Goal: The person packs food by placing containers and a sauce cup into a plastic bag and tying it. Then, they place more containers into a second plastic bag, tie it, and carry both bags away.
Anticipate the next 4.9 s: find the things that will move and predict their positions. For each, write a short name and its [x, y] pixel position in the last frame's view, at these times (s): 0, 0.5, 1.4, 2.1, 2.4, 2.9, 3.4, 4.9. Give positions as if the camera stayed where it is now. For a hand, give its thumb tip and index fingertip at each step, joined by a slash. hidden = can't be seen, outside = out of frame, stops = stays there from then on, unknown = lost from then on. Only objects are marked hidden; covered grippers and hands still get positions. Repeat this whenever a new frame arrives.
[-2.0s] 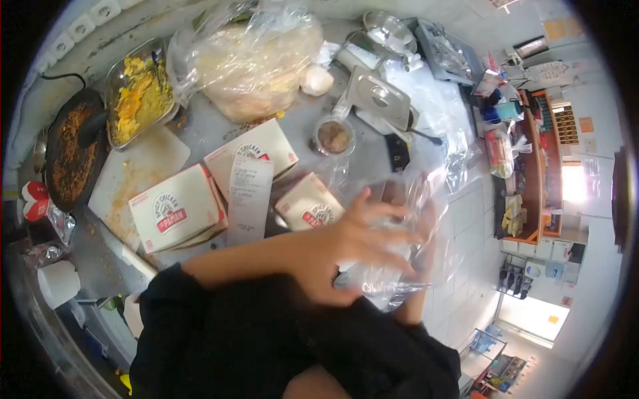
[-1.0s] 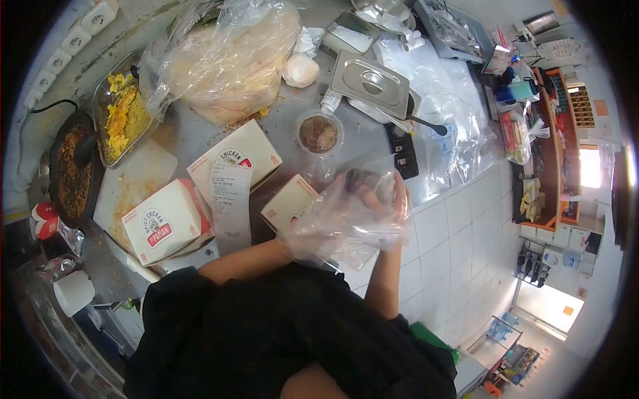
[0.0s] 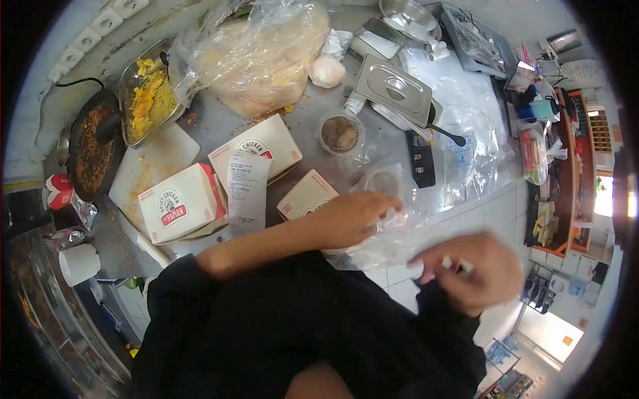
clear plastic bag: [384, 221] [393, 220] [391, 181] [402, 157] [426, 165] [405, 165] [432, 191] [398, 171]
clear cup of brown sauce: [339, 134] [351, 130] [402, 160] [377, 154] [382, 136] [370, 157] stops
left hand: [381, 238]/[394, 207] [363, 254]/[384, 255] [393, 133]/[412, 130] [411, 112]/[417, 103] [441, 96]/[445, 92] [431, 94]/[415, 78] [417, 129]/[438, 106] [415, 167]/[406, 129]
right hand: [420, 253]/[411, 237] [354, 151]/[347, 112] [397, 177]/[414, 147] [369, 176]/[372, 154] [364, 179]/[370, 157] [424, 237]/[421, 220] [469, 231]/[497, 203] [410, 190]/[428, 158]

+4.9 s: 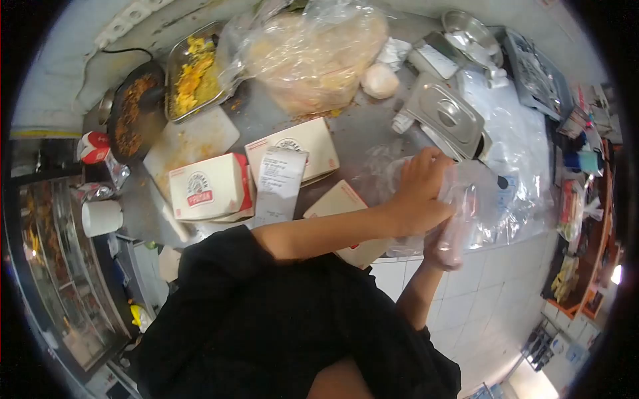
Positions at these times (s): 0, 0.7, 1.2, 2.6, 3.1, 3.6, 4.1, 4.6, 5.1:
clear plastic bag: [431, 204] [425, 207] [429, 214] [451, 146] [338, 271] [396, 244] [414, 223] [393, 188] [380, 192]
clear cup of brown sauce: hidden hidden hidden [464, 219] [404, 285] [451, 237] [426, 220] [411, 192] [400, 185]
left hand: [449, 207]/[449, 163] [429, 228]/[441, 186] [432, 218]/[433, 210] [480, 163]/[450, 164] [470, 216]/[458, 211] [453, 236]/[458, 236] [427, 218]/[436, 205] [400, 184]/[406, 175] [378, 190]/[390, 175]
right hand: [439, 227]/[467, 195] [402, 197]/[431, 174] [426, 231]/[465, 217] [397, 231]/[457, 237] [415, 235]/[389, 197] [413, 260]/[452, 232] [406, 232]/[425, 217] [490, 88]/[489, 87] [437, 56]/[435, 53]

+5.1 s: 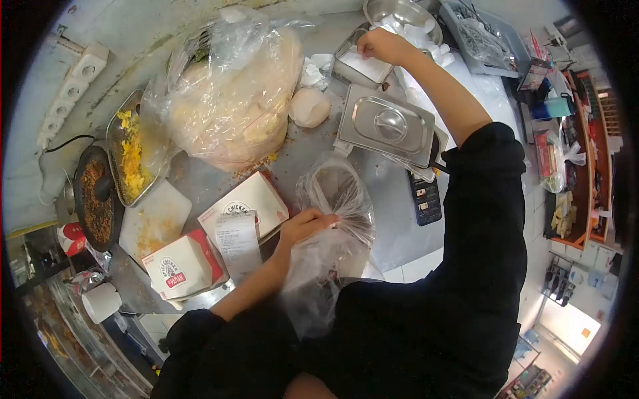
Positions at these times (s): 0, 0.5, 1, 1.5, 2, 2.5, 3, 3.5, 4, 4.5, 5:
clear plastic bag: [332, 239] [352, 233] [342, 238] [330, 226] [326, 198] [307, 243] [317, 251] [321, 259] [309, 226] [275, 206] [281, 210]
clear cup of brown sauce: [351, 224] [373, 228] hidden hidden hidden hidden hidden hidden hidden hidden hidden
left hand: [329, 237]/[337, 220] [360, 214]/[364, 210] [348, 226]/[355, 211] [345, 223]/[358, 209] [331, 216]/[332, 198] [311, 254]/[320, 248] [315, 231]/[328, 229] [321, 230]/[329, 223] [288, 213]/[290, 204] [289, 188]/[284, 183] [301, 182]/[296, 179]
right hand: [365, 58]/[362, 54] [366, 46]/[367, 44] [388, 214]/[396, 201] [362, 225]/[364, 216] [354, 239]/[352, 228] [259, 270]/[247, 253] [227, 224]/[223, 200] [227, 221]/[216, 194] [501, 259]/[514, 253] [560, 151]/[569, 166] [562, 154]/[561, 156]

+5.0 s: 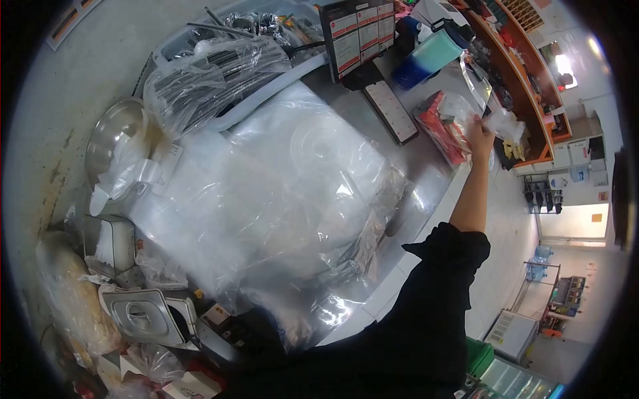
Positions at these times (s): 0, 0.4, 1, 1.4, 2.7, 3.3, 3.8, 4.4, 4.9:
clear plastic bag: [152, 367] [154, 368] [152, 379] [163, 360] [156, 394] [147, 397] [146, 392] outside outside
left hand: [155, 339]/[152, 336] [157, 338]/[154, 334] [161, 349]/[156, 344] [183, 364]/[172, 355] [176, 387]/[173, 374] [167, 393]/[166, 383] [161, 389]/[160, 381] [168, 394]/[164, 384] [171, 393]/[168, 382]
right hand: [475, 116]/[474, 119] [475, 117]/[476, 125] [465, 135]/[460, 137] outside/[172, 389] outside outside/[162, 398] outside outside/[152, 397] outside/[151, 395]

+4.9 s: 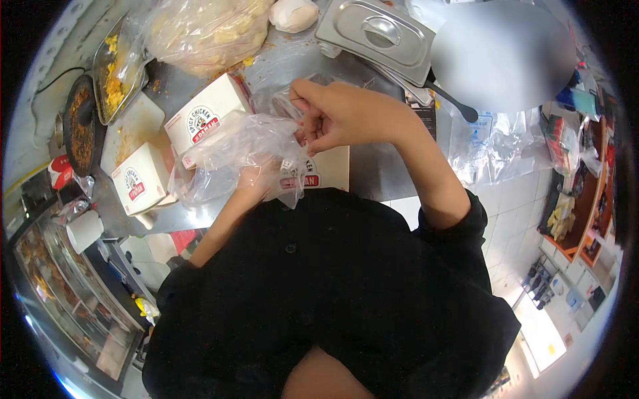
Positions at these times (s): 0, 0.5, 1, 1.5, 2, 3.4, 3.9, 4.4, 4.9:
clear plastic bag: [260, 145] [251, 146] [254, 140] [285, 137] [280, 123] [359, 82] [358, 93] stops
long paper receipt: [265, 256] [265, 256] [265, 256] [265, 256] [265, 256] [265, 256] [251, 237] [216, 241] [194, 235]
left hand: [284, 149]/[289, 133] [274, 161]/[278, 145] [276, 150]/[278, 132] [276, 157]/[277, 141] [273, 160]/[276, 146] [260, 227]/[262, 210] [249, 213]/[248, 206] [240, 214]/[210, 186] [220, 212]/[210, 198]
right hand: [313, 144]/[313, 110] [312, 146]/[311, 112] [303, 141]/[303, 120] [299, 148]/[295, 135] [293, 144]/[293, 128] [368, 95]/[375, 87] [340, 210]/[350, 202] [252, 223]/[253, 195] [242, 238]/[219, 206]

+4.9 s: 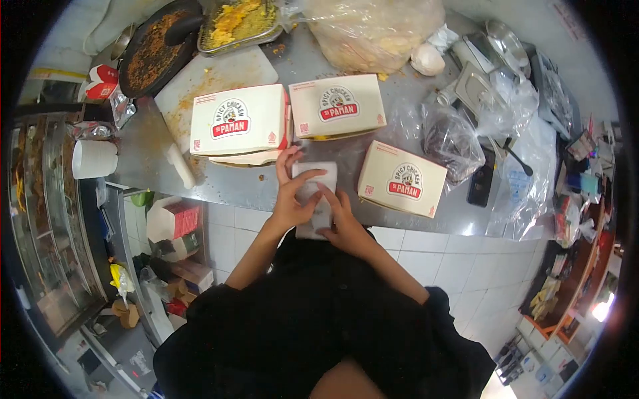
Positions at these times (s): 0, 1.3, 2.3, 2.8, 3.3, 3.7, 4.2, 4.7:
long paper receipt: [315, 198] [345, 198] [341, 218] stops
cream and red chicken takeaway box: [402, 180] [381, 165] [369, 177] [379, 171] [373, 172] [367, 172] [361, 173] [381, 165]
left hand: [320, 193]/[325, 172] [346, 209]/[335, 189] [353, 202]/[333, 184] [366, 197]/[340, 179] [76, 299]/[72, 296] unknown
right hand: [323, 231]/[322, 187] [372, 194]/[373, 147] [427, 226]/[428, 214] [394, 227]/[382, 192] [282, 196]/[260, 165] [183, 185]/[176, 163] [328, 161]/[339, 155] [467, 227]/[468, 225]

